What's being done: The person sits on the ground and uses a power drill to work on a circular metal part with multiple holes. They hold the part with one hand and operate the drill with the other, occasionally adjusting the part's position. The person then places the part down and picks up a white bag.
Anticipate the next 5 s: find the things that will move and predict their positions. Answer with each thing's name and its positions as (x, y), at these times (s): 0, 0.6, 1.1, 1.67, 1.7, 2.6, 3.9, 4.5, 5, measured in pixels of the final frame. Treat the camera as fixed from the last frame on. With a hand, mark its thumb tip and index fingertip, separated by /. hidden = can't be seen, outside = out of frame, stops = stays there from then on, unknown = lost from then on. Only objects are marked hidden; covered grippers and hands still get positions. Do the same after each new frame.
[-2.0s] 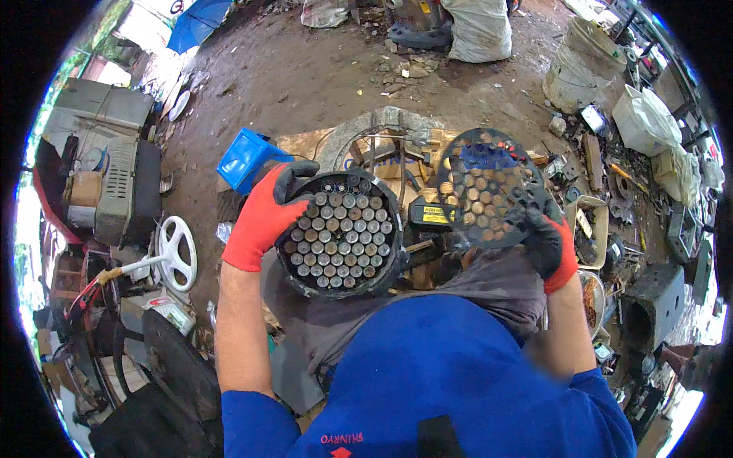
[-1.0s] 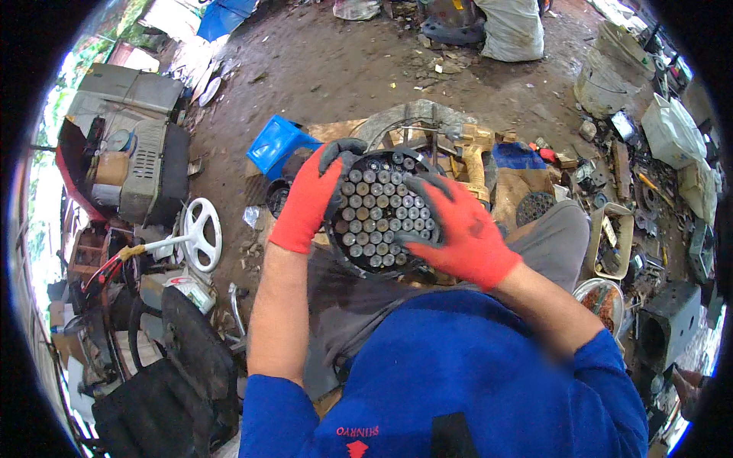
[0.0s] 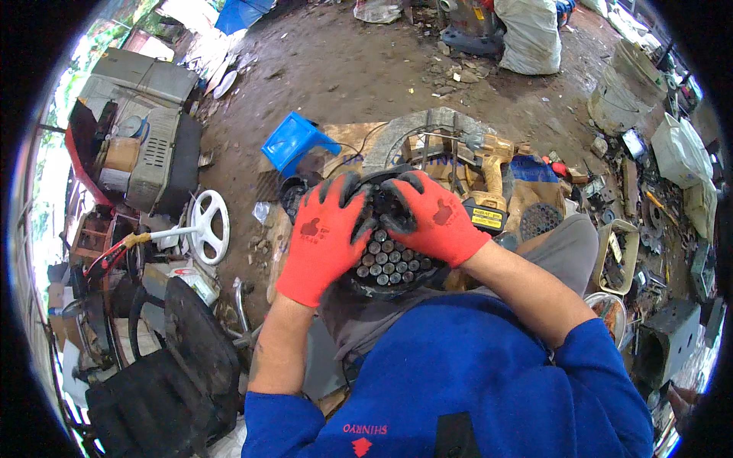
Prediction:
round black LED light housing: (389, 234) (395, 240) (396, 238) (400, 231) (398, 231) (364, 215) (378, 231) (410, 204) (365, 211)
left hand: (361, 229)/(363, 190) (363, 241)/(368, 209) (365, 240)/(370, 206) (369, 247)/(372, 218) (366, 246)/(369, 217) (379, 213)/(371, 195) (363, 210)/(350, 180) (356, 209)/(333, 171) (370, 211)/(353, 175)
right hand: (391, 229)/(391, 186) (417, 220)/(410, 197) (396, 223)/(399, 194) (441, 174)/(427, 174) (449, 171)/(432, 169) (390, 192)/(372, 161) (348, 187)/(345, 166) (443, 178)/(431, 172) (392, 211)/(397, 171)

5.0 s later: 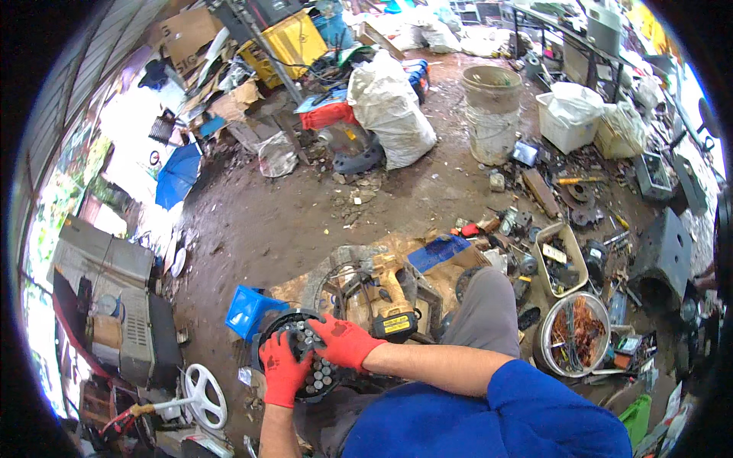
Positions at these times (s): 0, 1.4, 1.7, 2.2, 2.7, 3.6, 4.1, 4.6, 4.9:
round black LED light housing: (300, 357) (286, 357) (273, 359) (290, 351) (309, 355) (299, 336) (306, 337) (303, 320) (305, 320)
handful of small LED lenses: hidden hidden (296, 312) (316, 313) (379, 316) (417, 356) (411, 359) (388, 341) (349, 296)
left hand: (312, 354)/(289, 332) (275, 331)/(265, 321) (304, 318)/(283, 304) (296, 332)/(265, 324) (270, 352)/(267, 341) (268, 329)/(268, 319) (274, 319)/(277, 312) (278, 301)/(285, 296) (280, 304)/(286, 298)
right hand: (320, 350)/(315, 320) (289, 317)/(286, 320) (283, 300)/(285, 324) (301, 295)/(292, 304) (369, 290)/(362, 294) (413, 332)/(401, 334) (404, 336)/(393, 341) (383, 320)/(376, 330) (345, 289)/(351, 311)

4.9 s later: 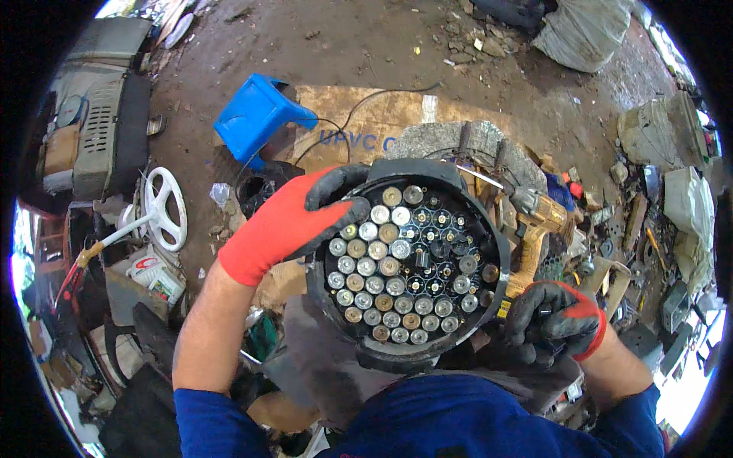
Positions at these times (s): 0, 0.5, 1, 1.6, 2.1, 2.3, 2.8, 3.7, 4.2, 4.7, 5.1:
handful of small LED lenses: (543, 325) (590, 411) outside hidden hidden hidden hidden hidden hidden hidden hidden
white sack of scrap: (584, 31) (584, 31) (584, 31) (584, 31) (584, 31) (584, 31) (584, 31) (584, 31) (575, 9) (583, 12) (606, 3)
left hand: (364, 209)/(369, 180) (328, 225)/(311, 173) (293, 380)/(274, 332) outside/(421, 441) (655, 384)/(630, 365) unknown
right hand: (559, 332)/(518, 332) (617, 382)/(572, 389) (656, 439)/(621, 457) unknown

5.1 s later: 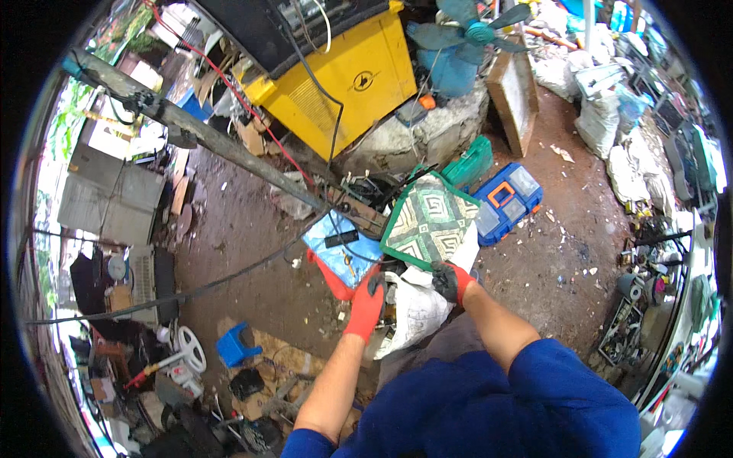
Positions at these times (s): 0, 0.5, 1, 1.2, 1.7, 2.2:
green-edged patterned mat: (431, 222) (489, 221) (532, 198) (528, 182) (502, 203) (502, 203)
white sack of scrap: (410, 309) (383, 319) (393, 314) (392, 317) (392, 312) (380, 313)
left hand: (377, 289)/(374, 275) (419, 299)/(412, 305) (431, 293)/(423, 294) (425, 300)/(418, 301) (422, 286)/(397, 270) (421, 289)/(415, 279)
right hand: (429, 266)/(430, 268) (540, 237)/(544, 246) (549, 190)/(548, 195) (548, 186)/(548, 190) (516, 248)/(515, 251) (473, 235)/(467, 242)

